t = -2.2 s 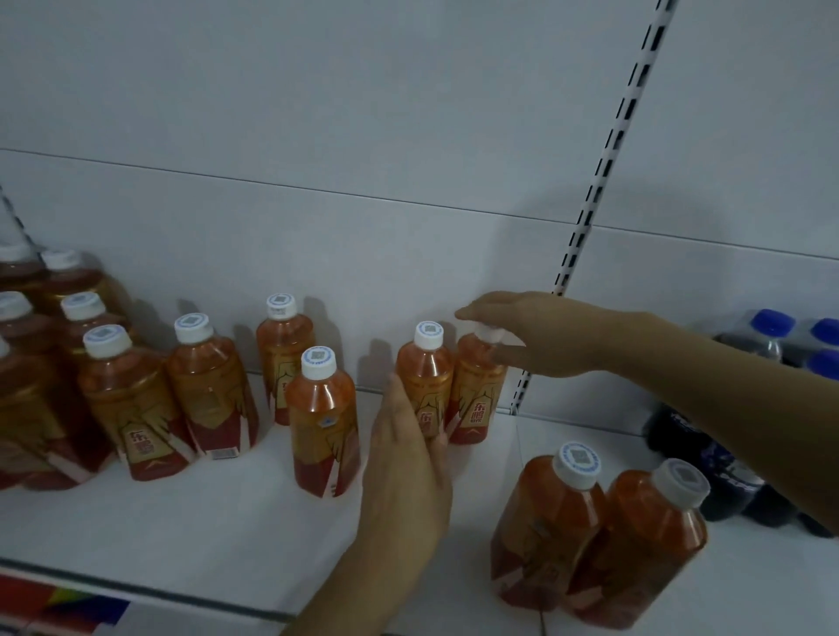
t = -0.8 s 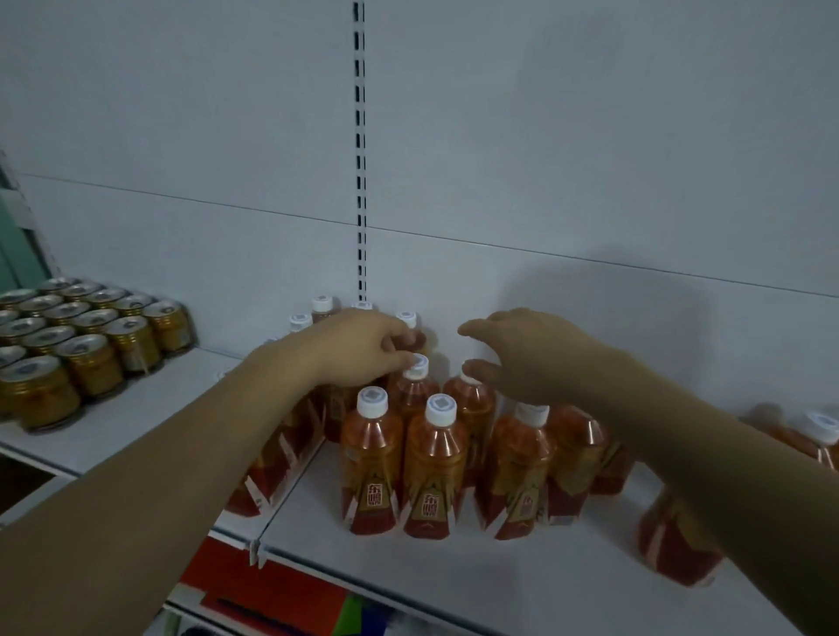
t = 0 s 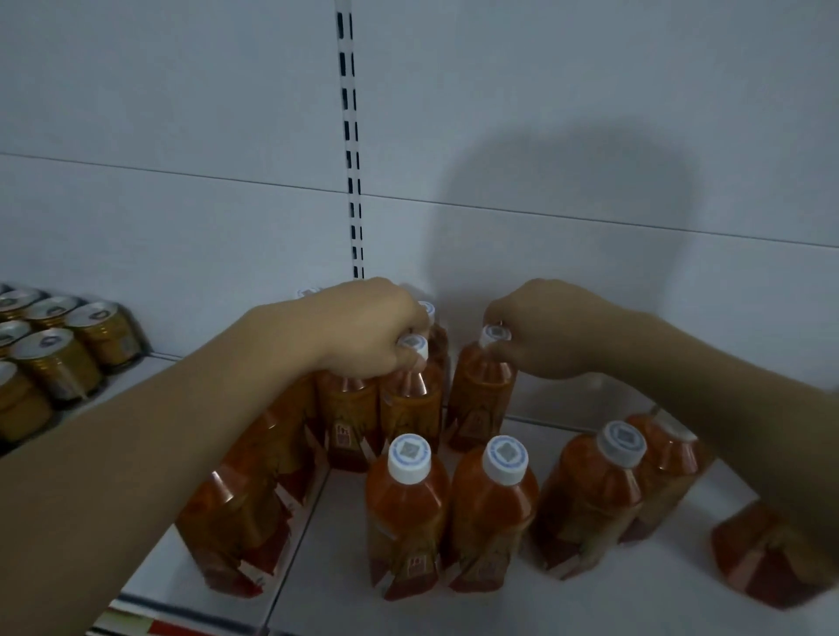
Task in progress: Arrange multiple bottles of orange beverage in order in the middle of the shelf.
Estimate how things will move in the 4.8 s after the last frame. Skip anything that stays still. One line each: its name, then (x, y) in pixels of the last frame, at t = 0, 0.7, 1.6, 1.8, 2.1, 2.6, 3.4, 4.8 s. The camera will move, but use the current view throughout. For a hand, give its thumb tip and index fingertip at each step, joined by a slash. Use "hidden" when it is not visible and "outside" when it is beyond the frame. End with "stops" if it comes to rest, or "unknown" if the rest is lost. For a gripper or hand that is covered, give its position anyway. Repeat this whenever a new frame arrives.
orange drink bottle with white cap: (662, 472) (662, 472) (662, 472) (662, 472) (662, 472) (662, 472) (662, 472) (390, 573)
orange drink bottle with white cap: (587, 502) (587, 502) (587, 502) (587, 502) (587, 502) (587, 502) (587, 502) (312, 548)
orange drink bottle with white cap: (406, 518) (406, 518) (399, 533) (374, 530) (315, 479) (316, 468) (327, 416) (327, 416)
orange drink bottle with white cap: (489, 515) (489, 515) (483, 529) (460, 527) (394, 492) (390, 480) (402, 470) (402, 470)
orange drink bottle with white cap: (410, 397) (411, 404) (415, 379) stops
orange drink bottle with white cap: (480, 391) (468, 377) (478, 357) stops
left hand: (424, 362)/(409, 350) (428, 369)/(419, 350) (430, 483)/(419, 450) (389, 481)/(385, 448) (337, 434)/(326, 413) (352, 418)/(347, 398) (631, 470)/(614, 397) (324, 488)/(352, 448)
right hand: (488, 346)/(501, 339) (475, 333)/(482, 322) (487, 544)/(452, 426) (461, 539)/(439, 433) (390, 498)/(391, 405) (395, 480)/(400, 377) (689, 451)/(682, 373) (398, 493)/(400, 457)

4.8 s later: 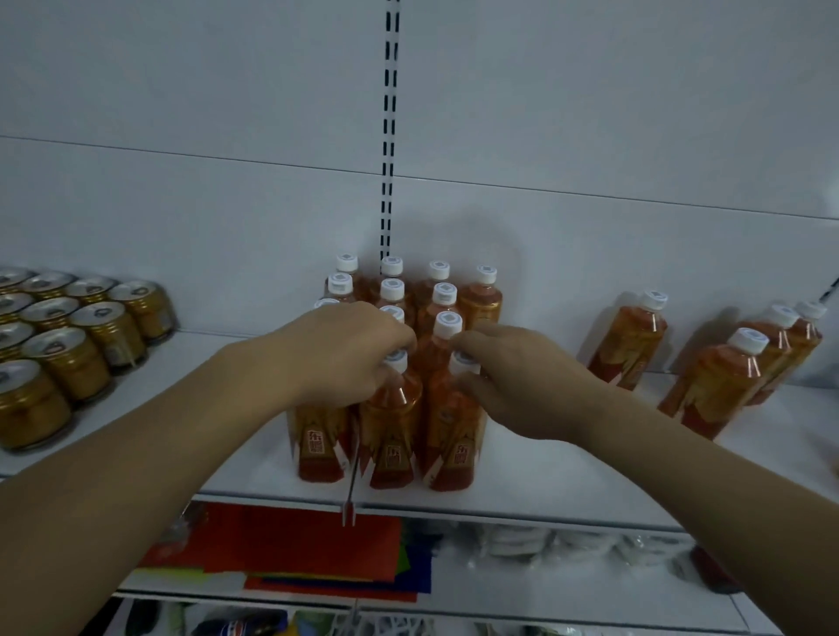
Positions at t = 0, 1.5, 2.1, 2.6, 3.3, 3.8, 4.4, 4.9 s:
orange drink bottle with white cap: (712, 387) (712, 387) (712, 387) (725, 393) (616, 375) (546, 350) (516, 330) (518, 330)
orange drink bottle with white cap: (629, 341) (629, 341) (629, 341) (623, 352) (538, 360) (498, 350) stops
orange drink bottle with white cap: (389, 426) (413, 417) stops
left hand: (401, 376)/(412, 353) (539, 373)/(525, 307) (671, 336)/(646, 290) (644, 312)/(632, 303) (554, 324)/(545, 308) (512, 335)/(507, 312) (491, 337)/(488, 312) (499, 348)/(486, 314)
right hand: (454, 372)/(449, 354) (569, 412)/(584, 347) (738, 398)/(725, 328) (718, 350)/(711, 327) (601, 371)/(590, 308) (539, 360)/(531, 288) (515, 337)/(506, 273) (515, 338)/(511, 274)

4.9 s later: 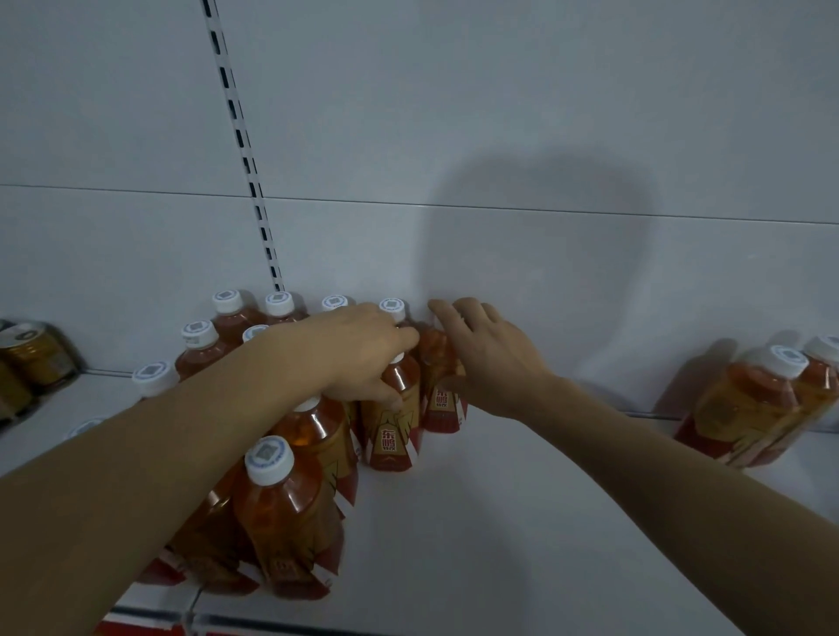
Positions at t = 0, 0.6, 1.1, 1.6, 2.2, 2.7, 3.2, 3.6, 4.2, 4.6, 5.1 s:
orange drink bottle with white cap: (810, 393) (810, 393) (810, 393) (810, 393) (807, 425) (622, 451) (528, 456) (447, 430) (445, 412) (454, 389) (454, 389)
orange drink bottle with white cap: (741, 409) (741, 409) (741, 409) (741, 409) (747, 433) (524, 465) (422, 479) (385, 472) (384, 469) (391, 437) (391, 437)
orange drink bottle with white cap: (443, 375) (442, 372) (451, 344) stops
orange drink bottle with white cap: (391, 410) (390, 410) (395, 378) stops
left hand: (404, 406)/(397, 359) (400, 404)/(402, 347) (465, 387)/(468, 314) (729, 392)/(718, 335) (756, 419)/(743, 354) (534, 451)/(545, 360) (428, 473)/(446, 388) (377, 456)/(403, 366) (390, 461)/(403, 366) (407, 475)/(437, 348) (620, 475)/(620, 372)
right hand: (443, 384)/(436, 305) (444, 381)/(439, 304) (523, 380)/(536, 305) (809, 378)/(789, 325) (800, 407)/(772, 367) (604, 396)/(600, 368) (522, 460)/(513, 360) (439, 430)/(434, 340) (442, 416)/(439, 329) (448, 423)/(460, 326) (677, 486)/(683, 418)

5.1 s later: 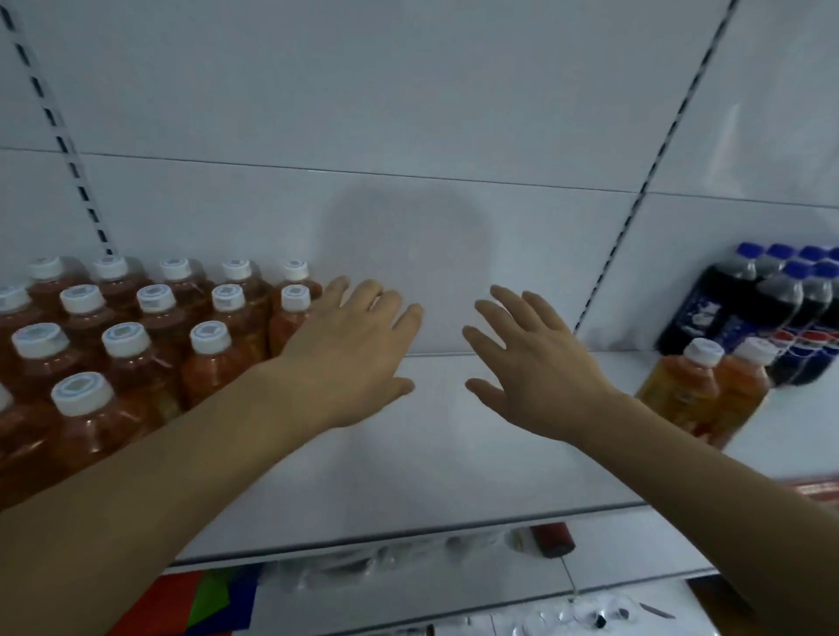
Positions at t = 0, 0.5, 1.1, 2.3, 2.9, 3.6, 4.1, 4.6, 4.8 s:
orange drink bottle with white cap: (679, 391) (679, 391) (634, 423) (208, 463) (213, 465) (206, 456) stops
orange drink bottle with white cap: (737, 391) (737, 391) (699, 415) (278, 422) (281, 396) (277, 394) (292, 394) (290, 394) (277, 395)
left hand: (422, 377)/(423, 300) (700, 404)/(683, 324) (641, 419)/(647, 341) (226, 463)/(217, 354) (215, 485)/(210, 362) (233, 449)/(228, 336) (312, 307)/(312, 279) (305, 310)/(306, 278) (295, 310)/(302, 278)
right hand: (474, 387)/(482, 337) (741, 352)/(714, 312) (670, 417)/(649, 344) (294, 414)/(279, 330) (295, 421)/(317, 311) (303, 434)/(325, 352) (325, 446)/(328, 357) (313, 443)/(316, 362) (306, 444)/(311, 360)

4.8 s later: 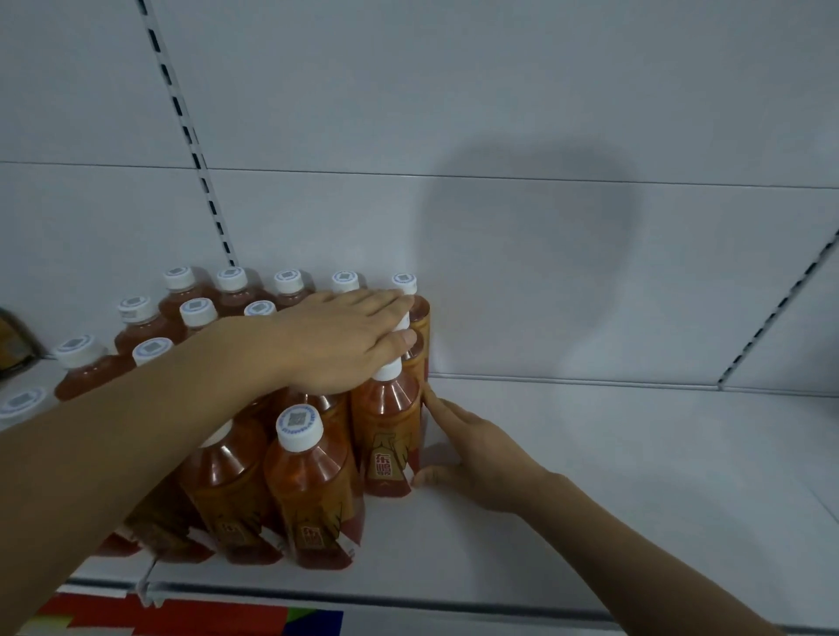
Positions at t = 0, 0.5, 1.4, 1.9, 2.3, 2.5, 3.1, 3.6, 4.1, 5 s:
orange drink bottle with white cap: (315, 489) (315, 489) (315, 489) (315, 489) (300, 487) (303, 486) (275, 513) stops
orange drink bottle with white cap: (388, 430) (378, 405) stops
left hand: (409, 334)/(413, 294) (419, 327)/(415, 283) (347, 351)/(359, 325) (267, 409)/(307, 349) (260, 403)/(302, 346) (262, 414)/(301, 346) (177, 435)/(251, 345) (44, 378)/(72, 311) (12, 376)/(84, 320) (21, 360)/(101, 316)
right hand: (409, 477)/(415, 382) (426, 463)/(435, 354) (402, 482)/(436, 386) (331, 535)/(380, 443) (312, 530)/(359, 443) (307, 536)/(359, 444) (310, 528)/(321, 407) (143, 491)/(205, 376) (67, 440)/(168, 349) outside/(120, 322)

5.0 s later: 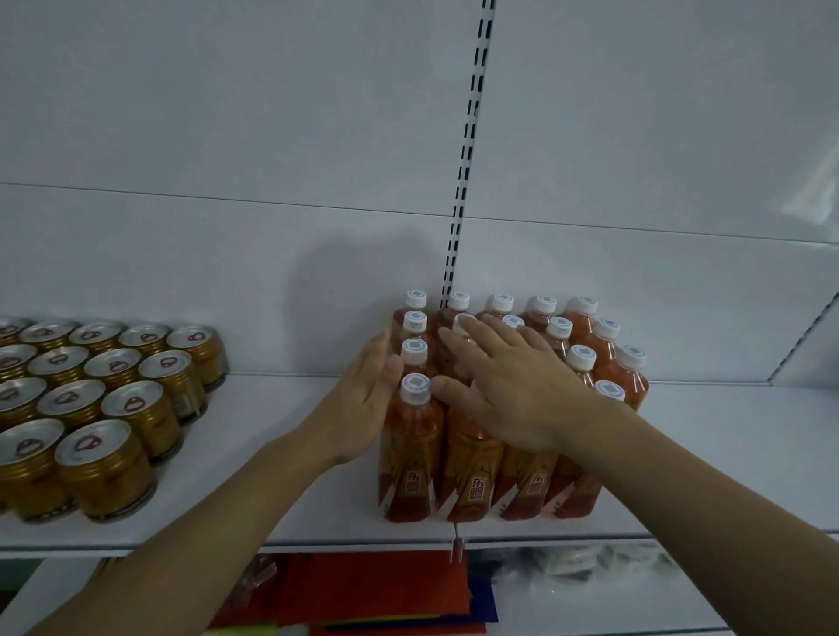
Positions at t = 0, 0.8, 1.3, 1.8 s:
left hand: (400, 355)/(399, 327) (394, 379)/(409, 355) (402, 353)/(403, 321) (408, 332)/(417, 310)
right hand: (437, 376)/(442, 329) (416, 372)/(414, 334) (412, 377)/(416, 334) (410, 379)/(415, 328)

